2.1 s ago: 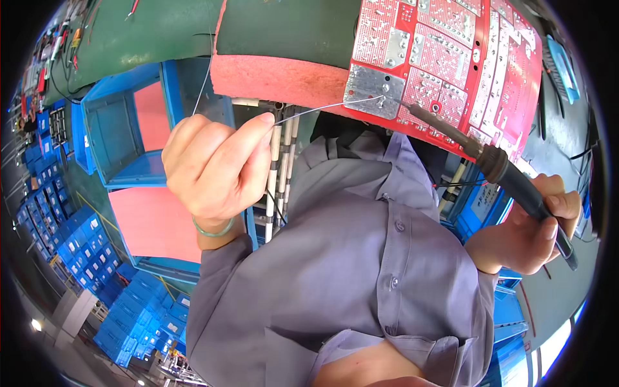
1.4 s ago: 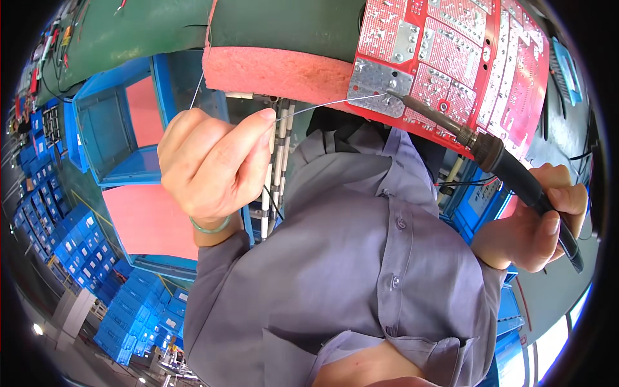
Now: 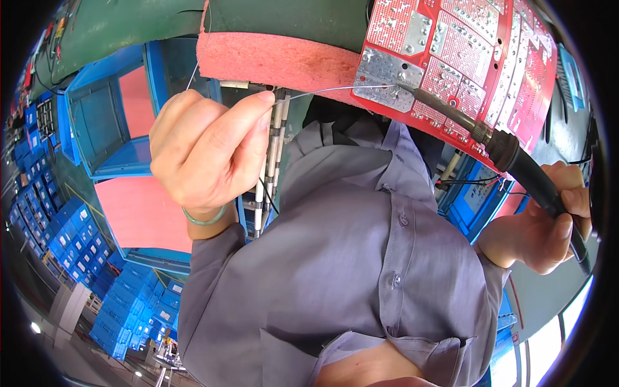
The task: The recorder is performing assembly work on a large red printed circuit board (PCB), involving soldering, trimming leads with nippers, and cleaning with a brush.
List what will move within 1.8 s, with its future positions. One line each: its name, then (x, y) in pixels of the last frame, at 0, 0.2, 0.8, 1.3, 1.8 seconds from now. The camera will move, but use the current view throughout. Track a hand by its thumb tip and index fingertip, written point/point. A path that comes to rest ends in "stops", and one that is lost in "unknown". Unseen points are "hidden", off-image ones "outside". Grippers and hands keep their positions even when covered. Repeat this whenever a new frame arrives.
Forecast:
black soldering iron: (502, 150) (502, 150) (502, 155) (504, 149) (514, 121)
right hand: (564, 230)/(565, 188) (564, 231)/(565, 189) (553, 241)/(563, 205) (563, 226)/(563, 203) unknown

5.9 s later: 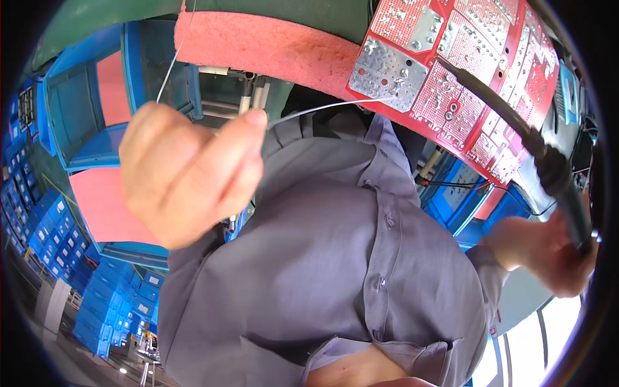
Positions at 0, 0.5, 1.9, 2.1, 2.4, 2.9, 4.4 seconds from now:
black soldering iron: (549, 166) (434, 202) (427, 196) (427, 195) (427, 198) (428, 200) (404, 208)
thin silver solder wire: (280, 120) (262, 139) (263, 133) (262, 132) (262, 131) (266, 129) (272, 120)
left hand: (236, 132)/(253, 111) (227, 143)/(245, 139) (232, 134)/(250, 130) (231, 134)/(249, 128) (229, 133)/(248, 129) (234, 132)/(252, 127) (247, 120)/(255, 117)
right hand: (572, 250)/(573, 222) (466, 297)/(480, 276) (472, 288)/(469, 275) (472, 289)/(471, 273) (463, 294)/(477, 269) (464, 294)/(477, 269) (410, 330)/(440, 285)

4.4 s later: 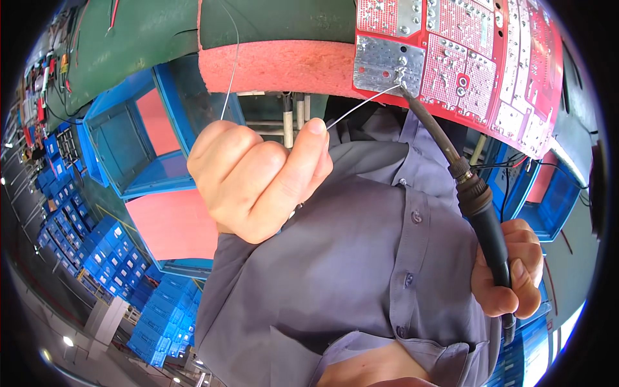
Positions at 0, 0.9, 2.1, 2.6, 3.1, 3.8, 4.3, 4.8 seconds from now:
thin silver solder wire: (333, 124) (345, 126) (344, 126) (339, 122) (329, 121) (343, 124) (345, 116) (343, 118)
left hand: (304, 128)/(315, 121) (305, 128)/(336, 121) (306, 129)/(335, 122) (302, 131)/(329, 119) (295, 130)/(319, 118) (305, 130)/(334, 122) (304, 126)/(329, 117) (308, 128)/(330, 119)
right hand: (492, 322)/(516, 269) (499, 328)/(523, 271) (510, 313)/(523, 272) (509, 314)/(520, 267) (495, 329)/(514, 269) (504, 328)/(523, 272) (503, 322)/(519, 267) unknown

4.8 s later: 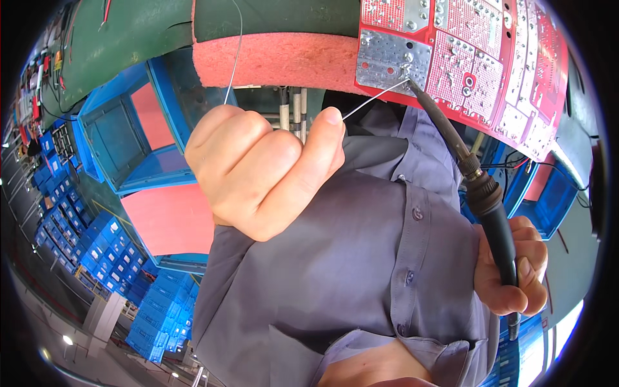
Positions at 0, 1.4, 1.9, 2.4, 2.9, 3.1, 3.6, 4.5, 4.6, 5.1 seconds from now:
black soldering iron: hidden (486, 203) (488, 192) (487, 191) (485, 196) (486, 194) (484, 196) (495, 183) (497, 183) (512, 173)
thin silver solder wire: (348, 114) (291, 52) (308, 7) (300, 31) (295, 28) stops
left hand: (310, 124)/(335, 116) (274, 72)/(264, 63) (318, 27)/(313, 4) (359, 42)/(362, 19) (359, 44)/(362, 19) (353, 43)/(361, 19) (349, 42)/(362, 18) (360, 45)/(360, 20) (358, 46)/(359, 20) (351, 44)/(360, 20)

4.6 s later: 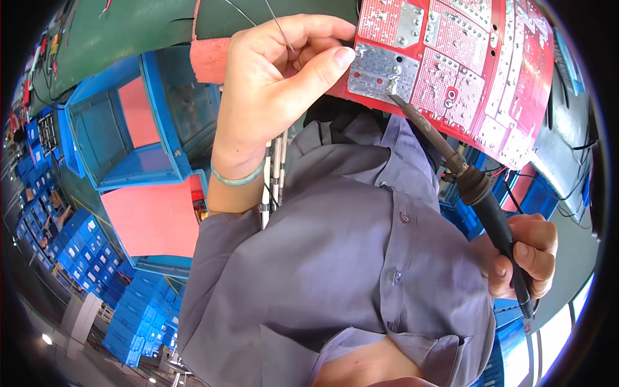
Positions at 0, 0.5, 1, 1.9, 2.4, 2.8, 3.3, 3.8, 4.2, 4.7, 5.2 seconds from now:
black soldering iron: (473, 186) (488, 177) (485, 175) (485, 171) (487, 173) (489, 171) (512, 112) (506, 79) (521, 99) hidden (537, 145)
thin silver solder wire: (283, 33) (287, 36) (283, 36) (279, 36) (279, 35) (279, 35) (287, 29) (288, 29) (283, 20) (238, 10) (276, 42)
large red circuit board: (470, 58) (471, 56) (467, 54) (466, 53) (467, 53) (468, 52) (471, 52) (470, 47) (470, 40) (461, 40) (473, 45)
right hand: (486, 266)/(517, 248) (502, 256)/(537, 233) (515, 258)/(534, 231) (508, 249)/(536, 227) (510, 249)/(536, 229) (516, 249)/(540, 226) (583, 178)/(583, 140) unknown

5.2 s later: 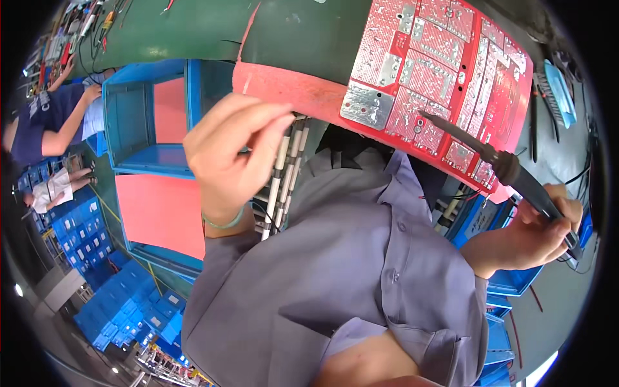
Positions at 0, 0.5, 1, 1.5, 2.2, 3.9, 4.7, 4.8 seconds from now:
black soldering iron: (506, 167) (462, 146) (462, 143) (461, 139) (469, 143) (468, 135) stops
thin silver solder wire: (302, 75) (326, 111) (327, 110) (328, 110) (330, 110) (332, 106) (328, 102) (327, 102)
left hand: (282, 111)/(281, 102) (306, 115)/(308, 108) (308, 114)/(311, 107) unknown
right hand: (570, 230)/(562, 195) (538, 187)/(529, 171) (539, 183)/(529, 166) (540, 177)/(533, 158) (548, 185)/(540, 155) (547, 190)/(544, 154) (548, 199)/(544, 153) (546, 198)/(544, 154)

